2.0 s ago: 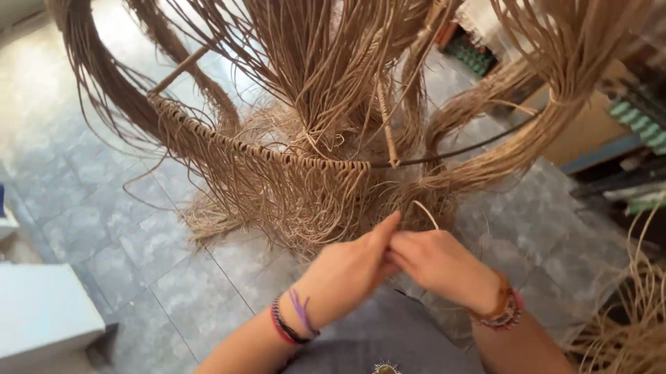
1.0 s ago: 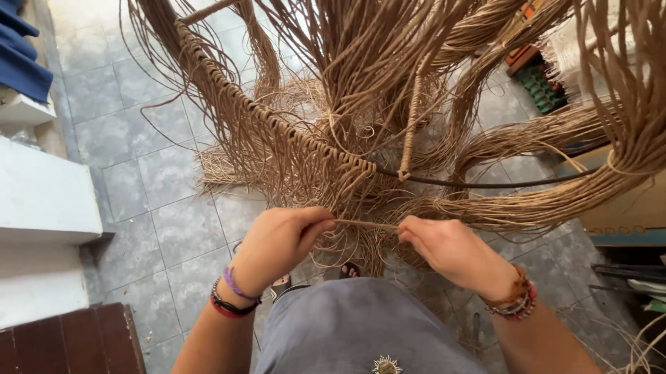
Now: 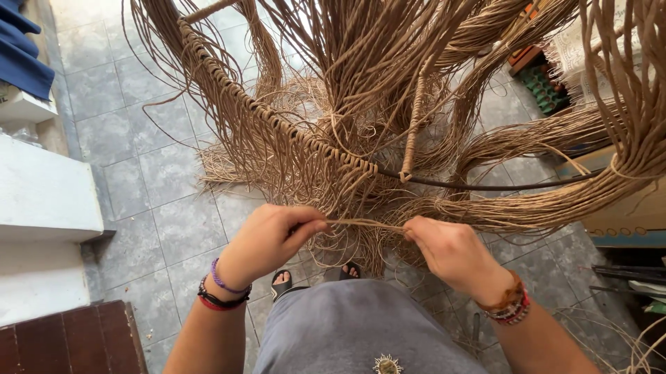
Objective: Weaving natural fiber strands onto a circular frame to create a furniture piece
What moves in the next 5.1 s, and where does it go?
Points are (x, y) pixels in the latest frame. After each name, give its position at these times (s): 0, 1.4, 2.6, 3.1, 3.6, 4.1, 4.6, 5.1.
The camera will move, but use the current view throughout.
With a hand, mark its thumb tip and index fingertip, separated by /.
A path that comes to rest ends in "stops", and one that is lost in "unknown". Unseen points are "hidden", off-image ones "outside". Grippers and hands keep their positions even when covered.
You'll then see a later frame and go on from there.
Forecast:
tan fiber strand: (365, 223) (398, 193) (388, 203) (388, 201) (390, 199) (383, 199) stops
left hand: (323, 227)/(327, 229) (394, 228)/(390, 222) (339, 232)/(328, 216) (330, 198)/(321, 203) (362, 205)/(363, 192) (370, 204)/(369, 190) (344, 211)/(325, 220) (294, 210)/(289, 217)
right hand: (412, 230)/(408, 232) (395, 237)/(392, 220) (387, 215)/(385, 218) (393, 210)/(386, 221) (396, 208)/(386, 219) (389, 216)/(380, 225) (390, 220)/(381, 226) (394, 213)/(377, 216)

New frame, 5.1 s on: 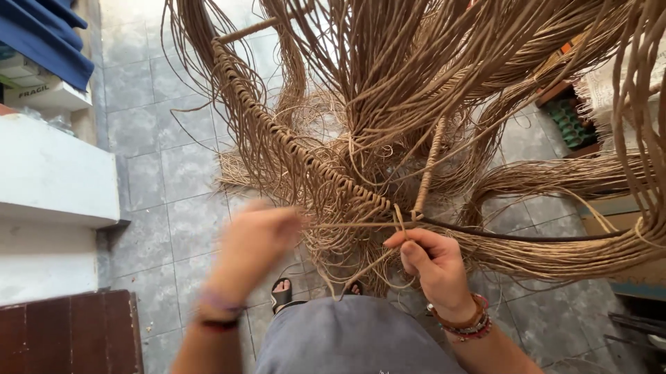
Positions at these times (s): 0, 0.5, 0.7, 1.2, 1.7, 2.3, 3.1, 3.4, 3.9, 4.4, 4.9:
tan fiber strand: (395, 225) (401, 218) (400, 219) (397, 218) (384, 220) (378, 222) hidden hidden hidden hidden hidden
left hand: (307, 227)/(301, 233) (387, 254)/(408, 231) (384, 209)/(400, 230) (363, 136)/(365, 174) (357, 246)/(365, 275) (378, 262)/(370, 268) outside outside outside outside outside
right hand: (406, 242)/(389, 242) (412, 244)/(395, 233) (408, 245)/(406, 234) (403, 248)/(393, 244) (393, 255)/(391, 263) (397, 209)/(408, 209) outside outside outside outside outside

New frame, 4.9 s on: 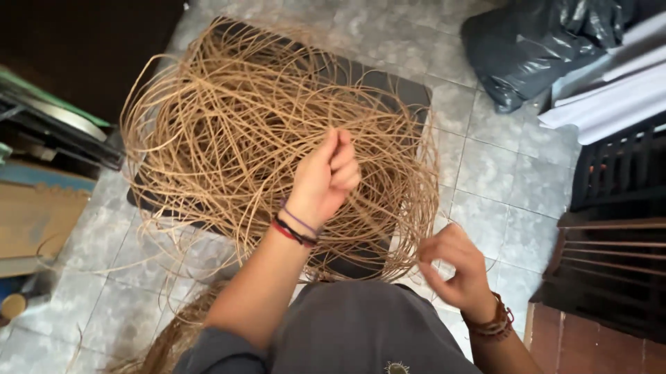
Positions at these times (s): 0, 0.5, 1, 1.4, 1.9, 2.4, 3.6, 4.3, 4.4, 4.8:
tan fiber strand: (385, 197) (425, 198) (417, 241) (391, 237) (423, 355) outside outside outside outside outside
left hand: (338, 134)/(354, 144) (426, 253)/(423, 220) (393, 226)/(402, 245) (408, 245)/(429, 271) (449, 366)/outside outside outside outside outside outside
right hand: (415, 265)/(420, 264) (409, 219)/(393, 237) (473, 197)/(450, 210) (438, 237)/(414, 213) (469, 357)/(419, 334) outside outside outside outside outside

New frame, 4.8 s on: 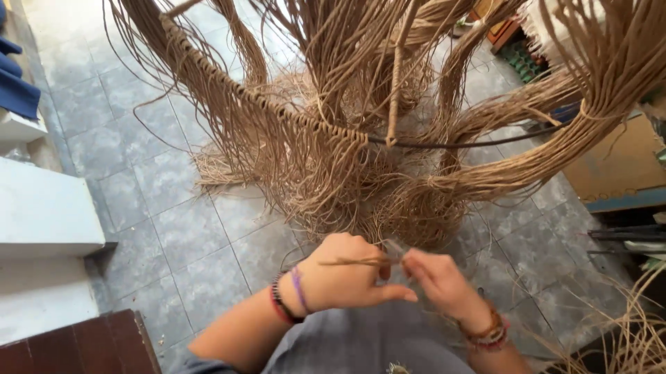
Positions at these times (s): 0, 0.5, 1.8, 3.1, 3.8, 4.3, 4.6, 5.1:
tan fiber strand: (387, 261) (379, 228) (341, 239) (343, 218) (365, 125) (374, 145) (374, 151) (375, 157)
left hand: (417, 304)/(385, 277) (318, 230)/(326, 229) (326, 248)/(325, 240) (299, 205)/(299, 209) (381, 191)/(375, 153) (382, 191)/(375, 153) (391, 186)/(379, 149) (388, 179)/(378, 175)
right hand: (409, 265)/(409, 279) (424, 243)/(419, 252) (355, 239)/(354, 241) (391, 239)/(391, 246) (385, 125)/(378, 119) (382, 141)/(382, 143) (382, 144)/(386, 144) (378, 150)/(384, 143)

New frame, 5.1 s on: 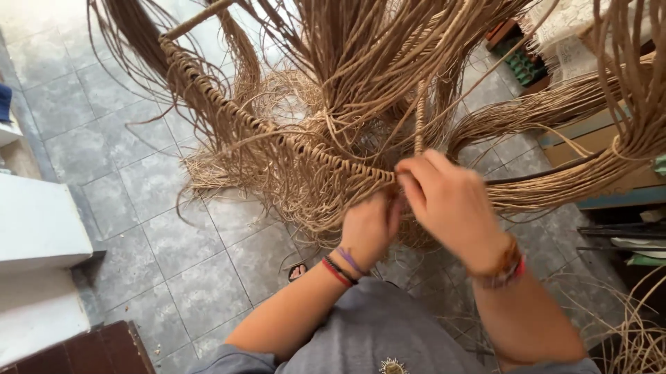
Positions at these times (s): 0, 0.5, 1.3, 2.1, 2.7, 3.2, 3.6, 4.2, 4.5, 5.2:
tan fiber strand: (395, 181) (404, 187) (410, 192) (403, 201) (401, 200) (397, 197) (395, 199) (396, 209) (395, 192) (406, 190)
left hand: (408, 202)/(396, 196) (410, 237)/(404, 228) (409, 169)/(397, 163) (333, 227)/(325, 221) (352, 211)/(355, 207) (388, 214)/(373, 208) (363, 199)/(349, 209) (274, 231)/(255, 231) (331, 206)/(324, 207) (382, 232)/(391, 185)
right hand: (403, 178)/(408, 169) (402, 236)/(400, 211) (408, 204)/(403, 191) (404, 213)/(398, 215) (402, 212)/(396, 213) (396, 215)/(387, 221) (399, 213)/(388, 218) (403, 211)/(389, 214) (404, 213)/(391, 214) (409, 207)/(391, 205)

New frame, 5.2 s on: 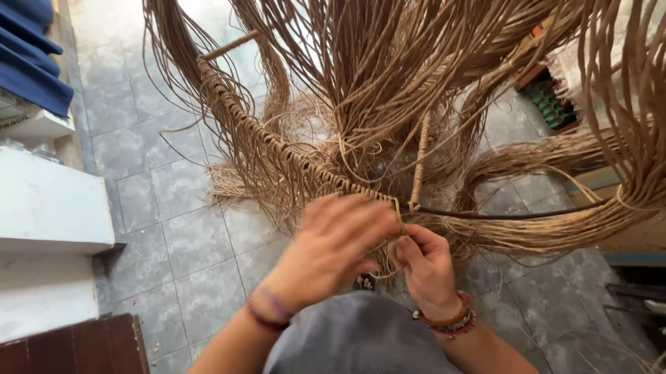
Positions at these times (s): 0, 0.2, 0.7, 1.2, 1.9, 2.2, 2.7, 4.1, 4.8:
tan fiber strand: (399, 218) (403, 213) (399, 208) (396, 215) (384, 218) (380, 218) (376, 218) hidden hidden
left hand: (373, 257)/(385, 212) (374, 230)/(391, 205) (362, 157)/(372, 196) (348, 128)/(358, 171) (365, 248)/(364, 276) (381, 257)/(372, 265) (357, 300)/(393, 289) outside outside
right hand: (405, 236)/(388, 232) (411, 234)/(393, 223) (403, 238)/(397, 234) (397, 244)/(387, 246) (402, 220)/(403, 188) (381, 214)/(398, 210) (392, 277)/(402, 244) outside outside

